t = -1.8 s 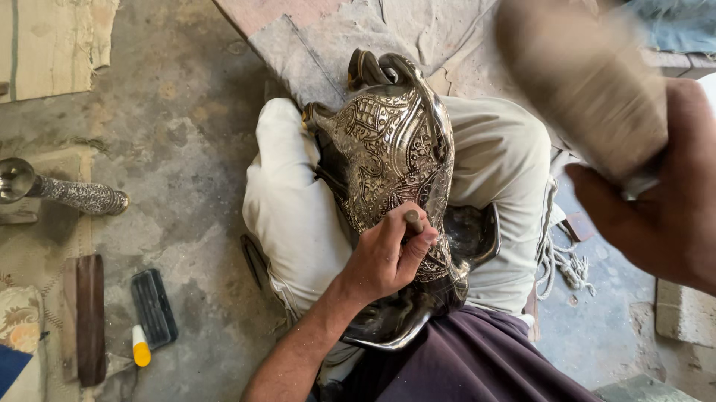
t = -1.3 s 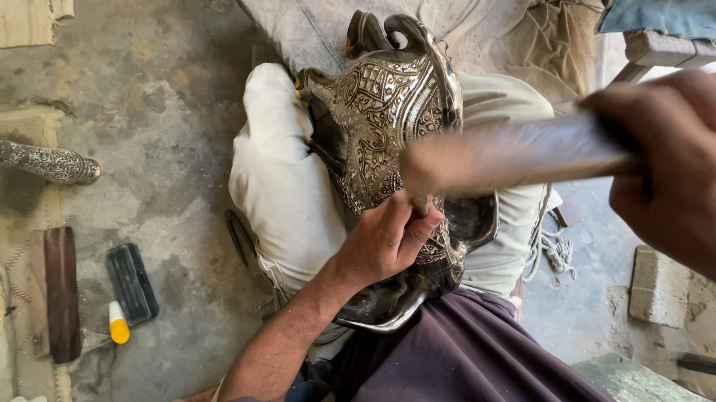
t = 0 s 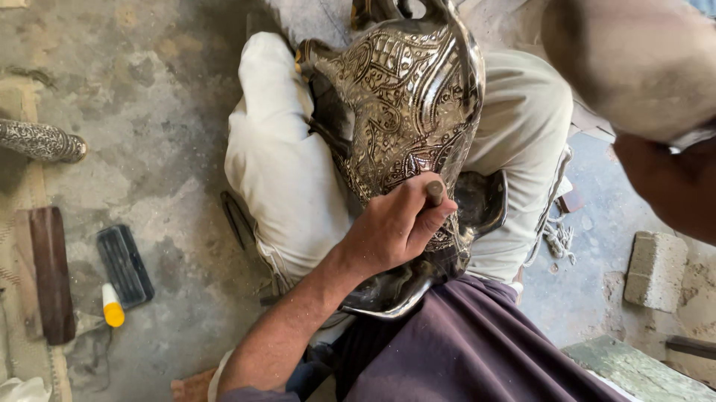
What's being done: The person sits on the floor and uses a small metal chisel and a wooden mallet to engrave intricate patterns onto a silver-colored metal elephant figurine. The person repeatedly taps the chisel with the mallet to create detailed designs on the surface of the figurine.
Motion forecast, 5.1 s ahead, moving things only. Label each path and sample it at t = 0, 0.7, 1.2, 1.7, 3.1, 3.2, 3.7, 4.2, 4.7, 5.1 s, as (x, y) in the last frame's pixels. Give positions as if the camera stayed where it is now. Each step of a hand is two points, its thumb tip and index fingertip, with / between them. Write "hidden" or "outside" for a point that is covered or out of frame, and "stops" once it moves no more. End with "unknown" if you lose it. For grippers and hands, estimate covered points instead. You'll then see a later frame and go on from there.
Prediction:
wooden mallet: (632, 73) (546, 130) (570, 121) (572, 63) (525, 129) (579, 60) (586, 94) (533, 85) (547, 121) (537, 149)
small metal chisel: (434, 193) (429, 200) (437, 200) (427, 190) (428, 197) (426, 189) (432, 200) (423, 195) (426, 203) (422, 214)
right hand: (626, 130)/(594, 87) (617, 113)/(585, 64) (632, 125)/(588, 90) (602, 95)/(596, 41) (606, 108)/(566, 70) (618, 109)/(571, 73) (584, 113)/(551, 70) (597, 107)/(573, 70) (605, 116)/(589, 83) (606, 139)/(600, 93)

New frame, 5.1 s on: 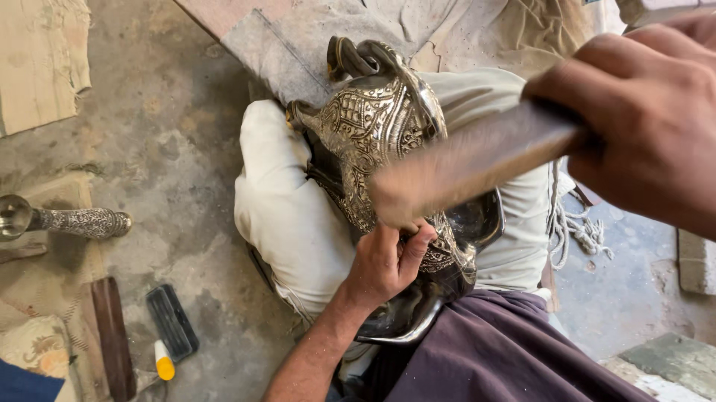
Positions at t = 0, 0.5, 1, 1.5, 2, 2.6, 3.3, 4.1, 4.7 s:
wooden mallet: (498, 151) (562, 111) (523, 193) (489, 185) (526, 178) (520, 186) (499, 129) (455, 194) (459, 197)
small metal chisel: (409, 227) (302, 279) (318, 295) (291, 284) (314, 283) (349, 267) (375, 252) hidden hidden
left hand: (430, 235)/(417, 217) (318, 273)/(303, 266) (322, 289)/(312, 283) (292, 278)/(282, 276) (331, 275)/(306, 270) (375, 258)/(335, 245) (396, 241)/(371, 237) (392, 246)/(380, 248) (389, 246)/(376, 254)
right hand: (560, 129)/(540, 91) (544, 194)/(575, 159) (499, 226)/(521, 184) (486, 238)/(497, 187) (499, 231)/(510, 206) (497, 238)/(509, 215) (512, 204)/(511, 142) (553, 153)/(486, 113) (553, 162)/(489, 122)

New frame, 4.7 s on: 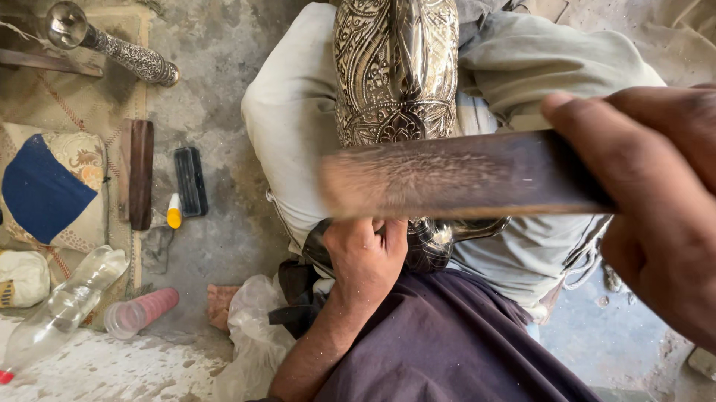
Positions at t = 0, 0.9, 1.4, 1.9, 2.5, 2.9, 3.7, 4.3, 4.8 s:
wooden mallet: (487, 175) (479, 190) (477, 195) (473, 216) (485, 200) (487, 201) (485, 196) (460, 198) (475, 189)
left hand: (405, 201)/(389, 203) (409, 213)/(392, 202) (407, 213)/(391, 210) (407, 223)/(391, 231) (412, 223)/(396, 212) (407, 221)/(396, 212) (404, 226)/(390, 220) (409, 214)/(394, 209) (404, 223)/(396, 212)
right hand: (627, 178)/(562, 95) (597, 196)/(561, 120) (595, 197)/(559, 114) (587, 191)/(550, 109) (617, 214)/(563, 135) (615, 208)/(570, 130) (611, 192)/(564, 123) (581, 191)/(559, 115) (599, 189)/(568, 124)

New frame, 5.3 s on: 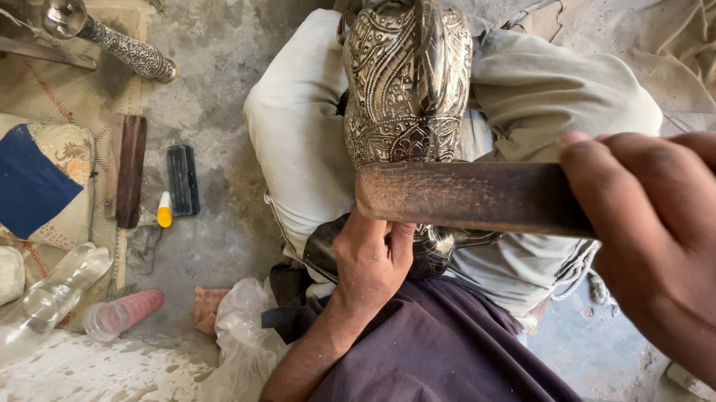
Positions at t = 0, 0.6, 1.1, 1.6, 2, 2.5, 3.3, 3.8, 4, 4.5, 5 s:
wooden mallet: (487, 198) (477, 210) (477, 204) (484, 212) (482, 194) (492, 209) (497, 208) (483, 236) (488, 212) (497, 202) (604, 213)
left hand: (409, 221)/(393, 222) (414, 221)/(399, 205) (409, 225)/(396, 211) (405, 229)/(393, 219) (407, 222)/(396, 211) (412, 221)/(398, 208) (405, 226)/(396, 213) (414, 224)/(400, 211) (402, 230)/(397, 216) (405, 224)/(398, 211) (453, 202)/(443, 166)
right hand: (605, 204)/(571, 115) (612, 211)/(582, 138) (587, 197)/(560, 129) (617, 199)/(586, 124) (595, 188)/(564, 123) (587, 214)/(564, 146) (603, 221)/(577, 158) (593, 222)/(570, 154) (584, 199)/(576, 136) (620, 223)/(588, 163) (560, 264)/(594, 241)

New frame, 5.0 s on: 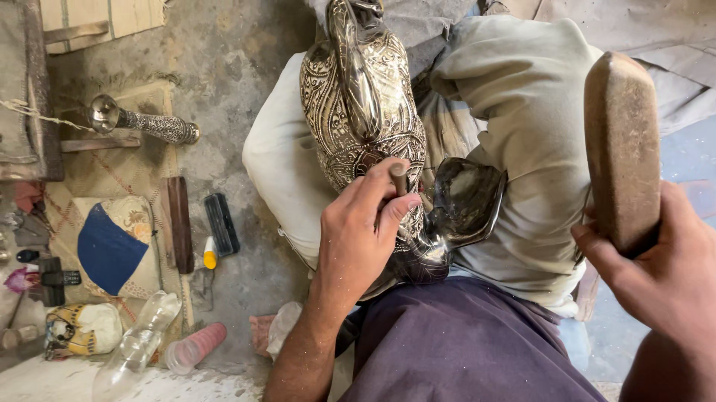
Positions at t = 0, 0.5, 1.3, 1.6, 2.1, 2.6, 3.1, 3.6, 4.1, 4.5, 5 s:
wooden mallet: (622, 162) (537, 151) (442, 201) (444, 228) (449, 215) (542, 156) (497, 193) (506, 206) (555, 102) (522, 155) (511, 158)
small metal chisel: (401, 181) (419, 178) hidden hidden hidden (402, 202) (374, 214) (348, 226) (409, 189) (408, 194) (406, 199)
left hand: (416, 196)/(399, 163) (428, 195)/(417, 154) (403, 217)/(381, 208) (404, 229)/(390, 219) (419, 226)/(418, 208) (424, 210)/(402, 190) (412, 224)/(396, 208) (394, 230)/(369, 210) (427, 202)/(406, 178) stops
right hand: (582, 230)/(619, 196) (617, 177)/(607, 118) (573, 180)/(528, 109) (576, 225)/(534, 132) (541, 206)/(521, 131) (628, 167)/(601, 127) (590, 174)/(565, 127) (602, 192)/(577, 143) (602, 164)/(571, 114) (617, 149)/(577, 90) (605, 154)/(571, 98)

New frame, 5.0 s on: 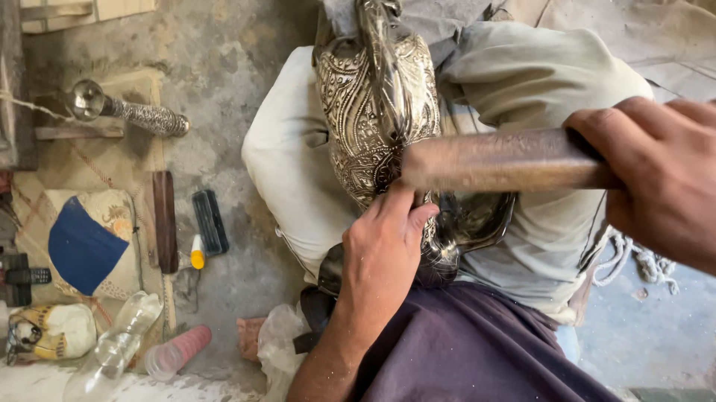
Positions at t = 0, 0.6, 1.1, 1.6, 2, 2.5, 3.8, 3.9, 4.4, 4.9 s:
wooden mallet: (526, 160) (495, 223) (490, 239) (495, 266) (553, 173) (669, 188) (439, 167) (477, 168) (458, 136) (609, 159)
small metal chisel: (418, 198) hidden hidden (388, 247) (440, 195) (344, 203) (410, 213) (409, 209) (406, 217) (443, 209)
left hand: (436, 203)/(414, 179) (406, 237)/(392, 226) (414, 235)/(398, 230) (414, 235)/(399, 227) (438, 215)/(433, 188) (380, 206)/(364, 193) (427, 221)/(409, 219) (428, 220)/(409, 220) (428, 223)/(411, 209) (433, 223)/(441, 207)
right hand: (623, 160)/(594, 101) (564, 196)/(531, 138) (566, 222)/(549, 183) (539, 214)/(533, 180) (609, 201)/(615, 155) (608, 233)/(624, 232) (548, 177)/(546, 136) (558, 177)/(559, 137) (547, 191)/(567, 135) (605, 224)/(625, 179)

